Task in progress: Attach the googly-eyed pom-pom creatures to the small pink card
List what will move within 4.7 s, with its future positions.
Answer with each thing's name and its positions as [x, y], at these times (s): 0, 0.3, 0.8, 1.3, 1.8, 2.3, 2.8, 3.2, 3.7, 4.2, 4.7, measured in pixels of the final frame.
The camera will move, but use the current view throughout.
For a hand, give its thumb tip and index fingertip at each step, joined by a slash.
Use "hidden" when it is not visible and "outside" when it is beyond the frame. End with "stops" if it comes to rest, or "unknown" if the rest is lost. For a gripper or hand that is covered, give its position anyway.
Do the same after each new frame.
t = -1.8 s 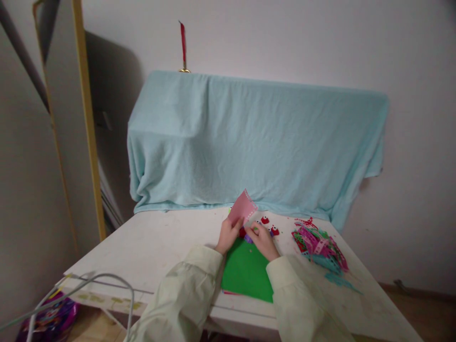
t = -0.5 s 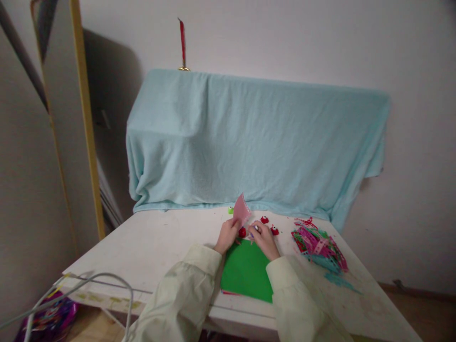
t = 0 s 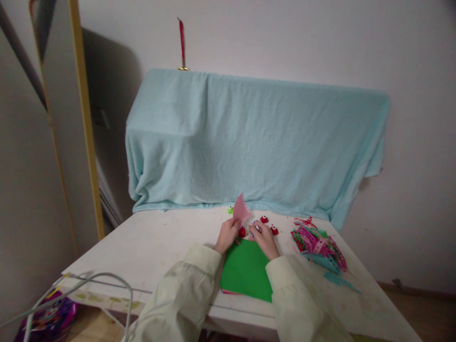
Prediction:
purple googly-eyed creature: [254, 232] [255, 231] [265, 228] [262, 225] [256, 223] [257, 219] [262, 227] stops
right hand: [251, 228]/[252, 232] [253, 225]/[254, 229] [263, 220]/[262, 227] [263, 218]/[260, 224] [259, 220]/[259, 218] [256, 223]/[259, 217] [261, 229]/[262, 221] [260, 232]/[261, 224] [260, 232]/[259, 224] [260, 223]/[258, 219] [259, 224]/[256, 223]

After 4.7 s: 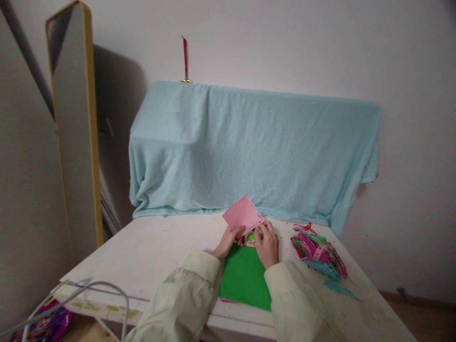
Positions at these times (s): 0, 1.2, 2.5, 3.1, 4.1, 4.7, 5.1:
small pink card: [243, 215] [243, 215] [244, 216] [235, 210] [217, 208] stops
left hand: [243, 227]/[244, 241] [244, 227]/[244, 240] [245, 228]/[242, 242] [238, 223]/[238, 236] [224, 218]/[228, 228] stops
right hand: [258, 229]/[255, 229] [258, 229]/[258, 225] [262, 227]/[261, 226] [270, 225]/[270, 221] [268, 233]/[274, 224] [265, 237]/[268, 232] [266, 238]/[270, 233]

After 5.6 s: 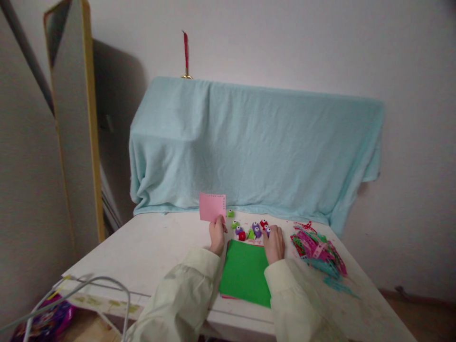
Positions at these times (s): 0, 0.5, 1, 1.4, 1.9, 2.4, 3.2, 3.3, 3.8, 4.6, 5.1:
small pink card: [212, 207] [214, 208] [222, 207] [223, 207] stops
purple googly-eyed creature: [269, 231] [262, 224] [257, 225] [259, 227] stops
left hand: [222, 216]/[225, 225] [224, 217]/[226, 225] [231, 218]/[231, 226] stops
right hand: [266, 230]/[268, 228] [260, 225]/[262, 219] [256, 226]/[257, 218] [257, 227]/[258, 221] [257, 228]/[258, 221] [258, 228]/[258, 222] [258, 231]/[258, 226] stops

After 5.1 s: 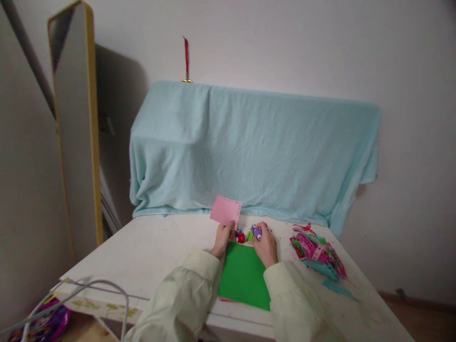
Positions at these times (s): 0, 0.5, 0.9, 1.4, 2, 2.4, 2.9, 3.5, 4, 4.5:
small pink card: [225, 211] [226, 211] [226, 212] [226, 212] [226, 212] [226, 213] [233, 213] [238, 217] [241, 218] [247, 224]
purple googly-eyed creature: [258, 232] [258, 232] [257, 234] [257, 234] [257, 235] [258, 233] [260, 222] [252, 224] stops
left hand: [234, 222]/[233, 231] [234, 222]/[233, 232] [234, 222]/[233, 232] [234, 222]/[233, 231] [235, 222]/[233, 232] [235, 222]/[233, 232] [241, 224]/[237, 235] [243, 226]/[240, 228] [243, 225]/[243, 223] [243, 231]/[246, 232]
right hand: [257, 236]/[256, 230] [257, 235]/[256, 230] [255, 235]/[254, 232] [253, 232]/[253, 232] [253, 232]/[253, 234] [258, 227]/[256, 230] [259, 225]/[259, 219] [252, 228]/[251, 223] [249, 231]/[249, 225] [249, 230]/[249, 227]

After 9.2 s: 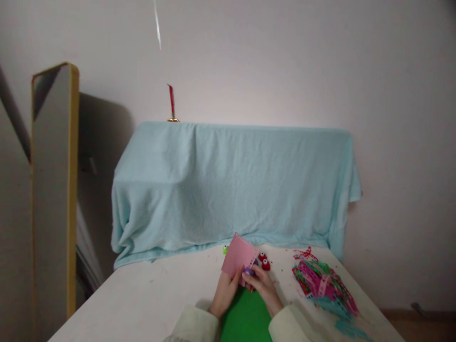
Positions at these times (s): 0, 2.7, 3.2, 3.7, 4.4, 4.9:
small pink card: [239, 256] hidden [241, 260] [245, 263] [247, 266] [248, 266]
purple googly-eyed creature: [249, 272] [268, 275] [261, 272] [267, 269] [276, 266] [277, 265]
right hand: [246, 273]/[245, 273] [263, 264]/[263, 273] [249, 271]/[252, 274] [257, 264]/[258, 267] [266, 259]/[265, 261] [268, 259]/[267, 261]

